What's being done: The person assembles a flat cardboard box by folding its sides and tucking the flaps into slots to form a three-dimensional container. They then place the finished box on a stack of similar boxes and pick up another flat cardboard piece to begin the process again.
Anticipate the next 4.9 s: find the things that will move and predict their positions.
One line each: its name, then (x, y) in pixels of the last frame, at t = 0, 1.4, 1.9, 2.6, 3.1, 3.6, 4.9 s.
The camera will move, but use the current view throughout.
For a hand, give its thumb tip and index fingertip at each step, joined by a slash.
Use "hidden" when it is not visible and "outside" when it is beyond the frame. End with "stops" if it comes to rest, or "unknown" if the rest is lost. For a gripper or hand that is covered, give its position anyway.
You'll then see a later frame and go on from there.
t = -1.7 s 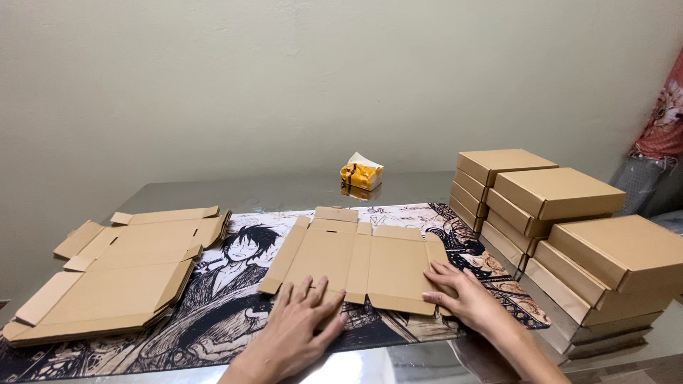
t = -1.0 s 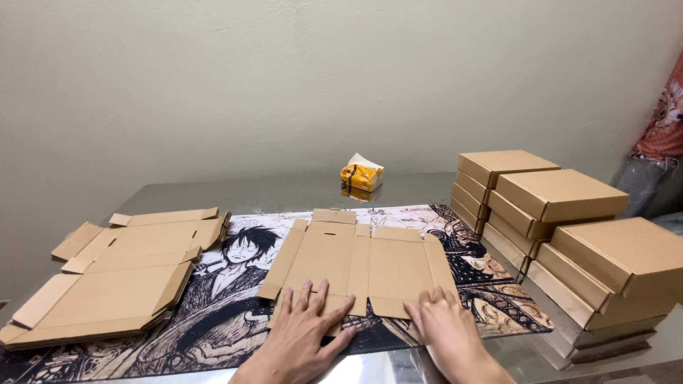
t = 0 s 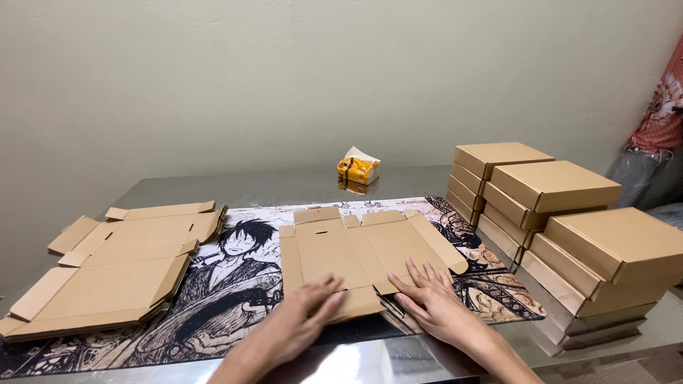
flat brown cardboard box blank: (365, 255) (366, 259) (366, 262) (359, 230) (364, 243) (367, 255) (362, 256)
left hand: (342, 308)/(346, 284) (265, 273)/(296, 246) (274, 283)/(304, 272) (266, 230)/(248, 210) (295, 276)/(271, 238) (301, 283)/(287, 252) (325, 302)/(330, 300)
right hand: (400, 303)/(388, 280) (447, 253)/(444, 245) (478, 250)/(459, 250) (456, 258)/(454, 247) (462, 253)/(458, 247) (449, 269)/(456, 253) (438, 278)/(444, 288)

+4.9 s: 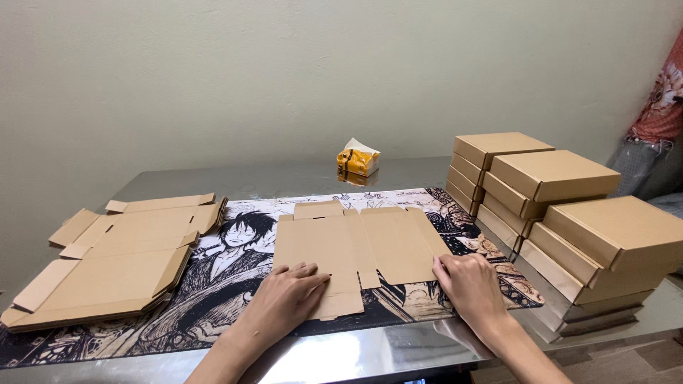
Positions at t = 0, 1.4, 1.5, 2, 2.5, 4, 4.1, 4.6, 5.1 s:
flat brown cardboard box blank: (361, 245) (368, 246) (368, 245) (370, 243) (371, 243) (375, 243) (375, 244) (334, 255) (332, 259)
left hand: (324, 291)/(329, 289) (338, 309)/(353, 290) (341, 314)/(354, 292) (346, 321)/(358, 289) (346, 319)/(358, 289) (358, 323)/(370, 304) (358, 322)/(370, 304) (389, 352)/(394, 313) (374, 337)/(384, 304)
right hand: (436, 267)/(442, 277) (422, 273)/(429, 270) (419, 274)/(425, 271) (411, 277)/(415, 272) (402, 282)/(400, 266) (382, 308)/(367, 300) (381, 306)/(367, 299) (390, 291)/(387, 284) (391, 314)/(394, 269)

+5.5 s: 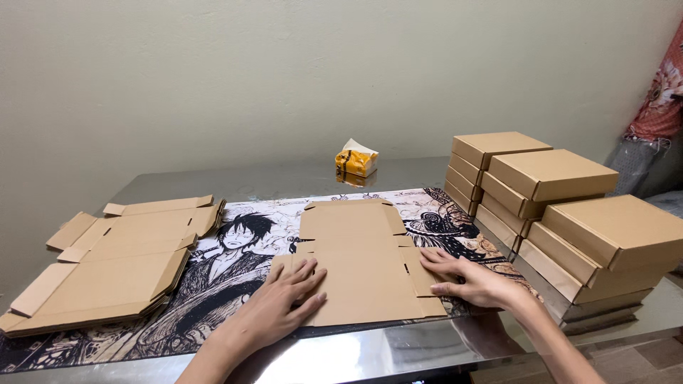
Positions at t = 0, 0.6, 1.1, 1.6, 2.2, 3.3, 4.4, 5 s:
left hand: (326, 304)/(327, 273) (330, 306)/(326, 277) (333, 310)/(324, 268) (333, 310)/(325, 271) (331, 307)/(327, 272) (331, 306)/(333, 274) (335, 313)/(358, 293) (354, 327)/(347, 285)
right hand: (432, 295)/(418, 263) (406, 281)/(400, 258) (410, 280)/(402, 259) (410, 284)/(400, 260) (404, 288)/(395, 273) (399, 284)/(408, 304) (410, 279)/(425, 259) (407, 288)/(418, 255)

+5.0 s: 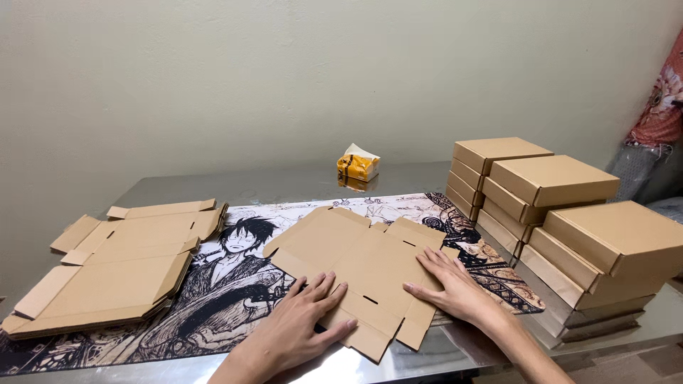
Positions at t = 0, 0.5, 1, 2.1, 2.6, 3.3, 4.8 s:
flat brown cardboard box blank: (357, 263) (362, 268) (359, 263) (366, 263) (371, 272) stops
left hand: (355, 331)/(349, 289) (372, 343)/(378, 308) (364, 281)/(364, 257) (341, 256)/(317, 239) (350, 267)/(316, 248) (367, 261)/(347, 246) (392, 268)/(370, 256)
right hand: (408, 293)/(419, 260) (386, 258)/(402, 245) (373, 252)/(377, 233) (369, 240)/(383, 227) (365, 243)/(382, 233) (368, 243)/(373, 229) (411, 305)/(422, 270)

